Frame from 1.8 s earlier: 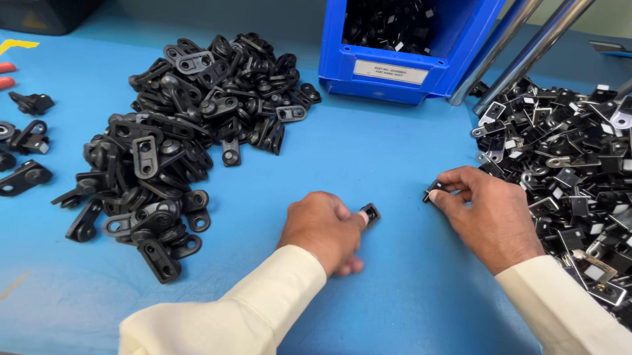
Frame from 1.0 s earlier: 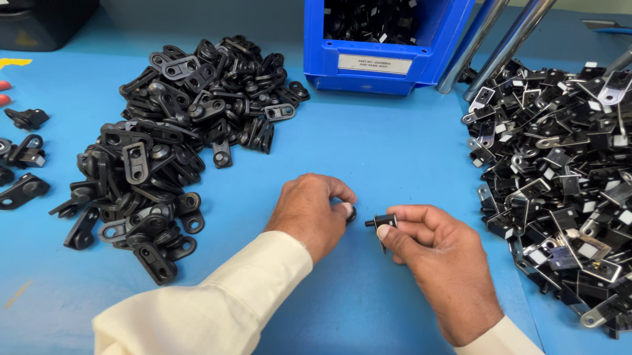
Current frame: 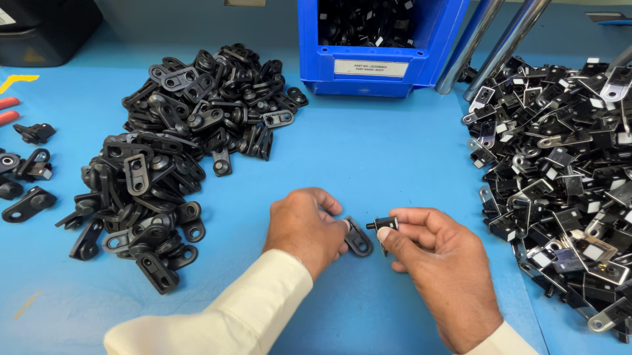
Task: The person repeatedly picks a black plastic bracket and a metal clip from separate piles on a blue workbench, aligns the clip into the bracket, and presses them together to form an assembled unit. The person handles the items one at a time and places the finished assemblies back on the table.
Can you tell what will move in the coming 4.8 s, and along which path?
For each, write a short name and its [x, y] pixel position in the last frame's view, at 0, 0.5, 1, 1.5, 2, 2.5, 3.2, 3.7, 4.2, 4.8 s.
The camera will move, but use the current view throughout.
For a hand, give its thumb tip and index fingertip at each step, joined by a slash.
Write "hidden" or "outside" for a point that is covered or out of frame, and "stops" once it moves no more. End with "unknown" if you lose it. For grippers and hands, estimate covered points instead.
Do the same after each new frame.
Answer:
black plastic bracket: [357, 238] [362, 237] [370, 242] [363, 224] [364, 232] [351, 223] [366, 231] [356, 226] [356, 220] [355, 213]
metal clip with white tip: [384, 226] [374, 227] [372, 233] [372, 220] [369, 224] [358, 219] [359, 223] [355, 222] [355, 215] [351, 209]
left hand: [343, 226]/[340, 216] [346, 228]/[345, 233] [355, 230]/[348, 223] [359, 231]/[359, 209] [357, 221]/[345, 208] [356, 231]/[349, 203] [370, 236]/[364, 211] [355, 237]/[353, 211] [358, 230]/[352, 204] [359, 213]/[338, 197]
right hand: [382, 230]/[389, 220] [368, 232]/[380, 209] [374, 245]/[363, 220] [373, 228]/[373, 210] [371, 217]/[369, 210] [360, 216]/[362, 209] [371, 221]/[381, 234] [373, 226]/[370, 235] [366, 236]/[362, 246] [367, 238]/[362, 230]

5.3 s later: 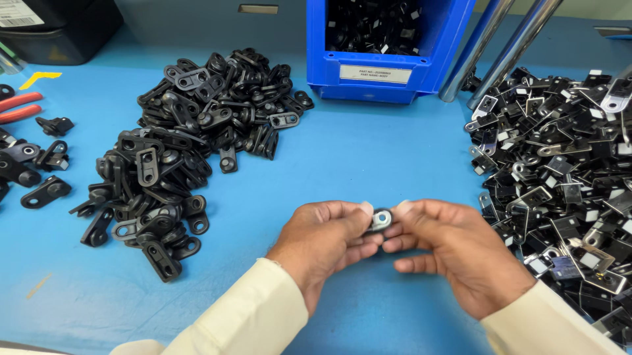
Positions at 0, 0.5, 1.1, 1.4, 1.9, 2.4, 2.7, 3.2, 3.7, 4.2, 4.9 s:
black plastic bracket: hidden hidden hidden hidden hidden hidden hidden [355, 223] [338, 229] [356, 225] [372, 235]
metal clip with white tip: hidden hidden hidden hidden hidden hidden hidden [486, 151] [432, 185] [438, 191] [427, 209]
left hand: [370, 207]/[379, 219] [377, 209]/[377, 216] [381, 207]/[380, 217] [387, 219]/[380, 219] [376, 238]/[369, 222] [304, 204]/[305, 196] [279, 149]/[273, 134] [352, 221]/[355, 212] [332, 234]/[329, 198] [344, 219]/[342, 220] [358, 230]/[351, 223]
right hand: [405, 207]/[394, 224] [398, 224]/[386, 231] [391, 220]/[380, 239] [399, 227]/[386, 219] [411, 227]/[399, 228] [432, 90]/[434, 77] [403, 243]/[390, 231] [486, 158]/[492, 145] [430, 200]/[440, 194] [431, 206]/[439, 181] [427, 216]/[435, 198]

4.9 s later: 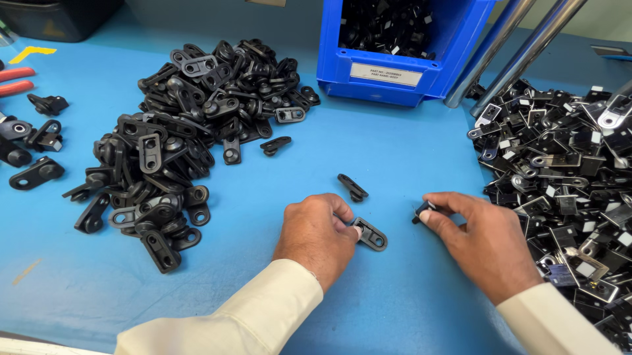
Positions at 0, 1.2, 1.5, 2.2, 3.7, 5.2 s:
black plastic bracket: [368, 235] [372, 236] [374, 235] [364, 224] [373, 235] [368, 220]
metal clip with white tip: [423, 212] [378, 230] [375, 227] [375, 224] [367, 229] [364, 218]
left hand: [355, 229]/[348, 221] [359, 228]/[350, 237] [363, 234]/[352, 229] [359, 229]/[355, 211] [377, 238]/[365, 216] [372, 224]/[346, 211]
right hand: [422, 219]/[431, 202] [376, 243]/[376, 216] [374, 236]/[373, 215] [377, 217]/[377, 215] [379, 221]/[382, 235] [387, 229]/[377, 236]

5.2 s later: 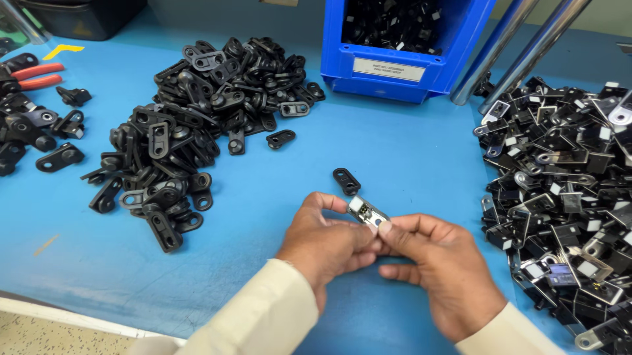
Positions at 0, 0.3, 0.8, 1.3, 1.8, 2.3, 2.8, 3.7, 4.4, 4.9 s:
black plastic bracket: [371, 216] [370, 223] [375, 218] [381, 226] [377, 224] [386, 223] [385, 261] hidden hidden hidden
metal clip with white tip: [367, 214] [366, 226] [373, 223] [382, 228] [377, 221] [389, 221] [382, 257] hidden hidden hidden
black plastic bracket: [346, 181] [346, 181] [346, 181] [346, 181] [346, 181] [346, 181] [346, 181] [357, 189] [355, 221] [349, 232]
metal clip with white tip: hidden hidden hidden hidden hidden hidden hidden hidden [435, 192] [393, 206]
left hand: [373, 220]/[349, 207] [376, 221]/[369, 211] [378, 221]/[363, 202] [376, 222]/[365, 223] [372, 217]/[365, 228] [377, 245]/[359, 212] [372, 272]/[364, 254] [357, 200]/[361, 180] [355, 215]/[349, 218] [344, 223]/[341, 226]
right hand: [390, 226]/[380, 233] [392, 229]/[390, 238] [400, 222]/[388, 228] [389, 228]/[383, 236] [396, 229]/[383, 240] [410, 220]/[401, 223] [394, 240]/[387, 243] [536, 142]/[542, 133] [443, 188]/[451, 175] [398, 209]/[392, 192]

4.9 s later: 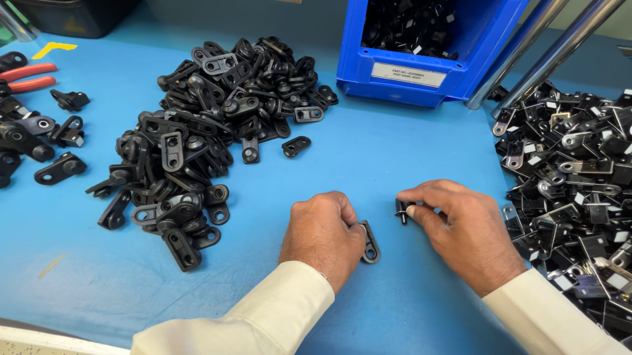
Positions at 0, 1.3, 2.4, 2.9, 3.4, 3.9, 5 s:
black plastic bracket: [367, 243] [380, 245] [372, 231] [369, 241] [369, 235] [369, 227] [374, 231]
metal clip with white tip: [403, 210] [386, 241] [379, 231] [372, 236] [377, 229] [370, 219] [371, 225]
left hand: [356, 229]/[353, 232] [361, 235]/[362, 245] [363, 240]/[354, 217] [376, 239]/[357, 224] [369, 240]/[357, 222] [375, 227]/[364, 207] [378, 235]/[370, 210]
right hand: [409, 213]/[402, 196] [383, 256]/[385, 229] [385, 228]/[383, 226] [385, 224]/[377, 229] [377, 221]/[375, 227] [401, 214]/[391, 225] [388, 235]/[379, 243]

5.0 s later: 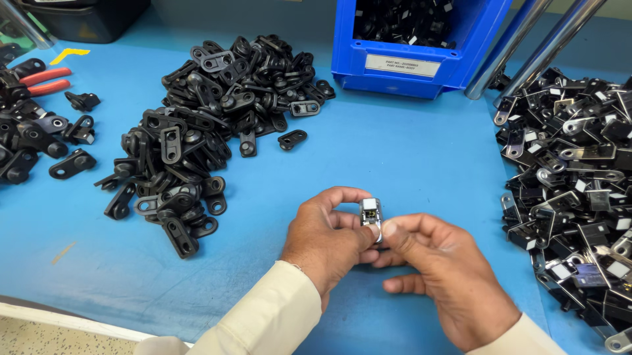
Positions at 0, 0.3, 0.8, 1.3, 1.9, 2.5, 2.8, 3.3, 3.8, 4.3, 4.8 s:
black plastic bracket: [371, 223] [373, 219] [379, 219] [378, 226] [392, 220] [379, 210] [396, 214] [381, 231] hidden hidden hidden
metal clip with white tip: [371, 218] [372, 216] [376, 220] [381, 229] [393, 220] [381, 209] [397, 213] [382, 227] hidden hidden hidden
black plastic bracket: [292, 139] [292, 139] [292, 139] [292, 139] [292, 139] [292, 139] [292, 139] [292, 139] [292, 139] [332, 159] [355, 210]
left hand: [378, 227]/[371, 203] [376, 225]/[368, 201] [380, 225]/[360, 210] [391, 228]/[380, 219] [380, 209]/[383, 220] [379, 205]/[371, 212] [381, 225]/[375, 210] [375, 248]/[373, 235] [296, 148]/[296, 139] [330, 176]/[335, 160] [363, 211]/[361, 192]
right hand: [389, 228]/[381, 236] [390, 228]/[384, 231] [402, 225]/[392, 234] [404, 228]/[394, 235] [404, 221]/[392, 236] [408, 228]/[397, 225] [419, 214]/[409, 209] [398, 224]/[392, 225] [439, 140]/[439, 131] [554, 149]/[555, 136] [489, 155]/[500, 138]

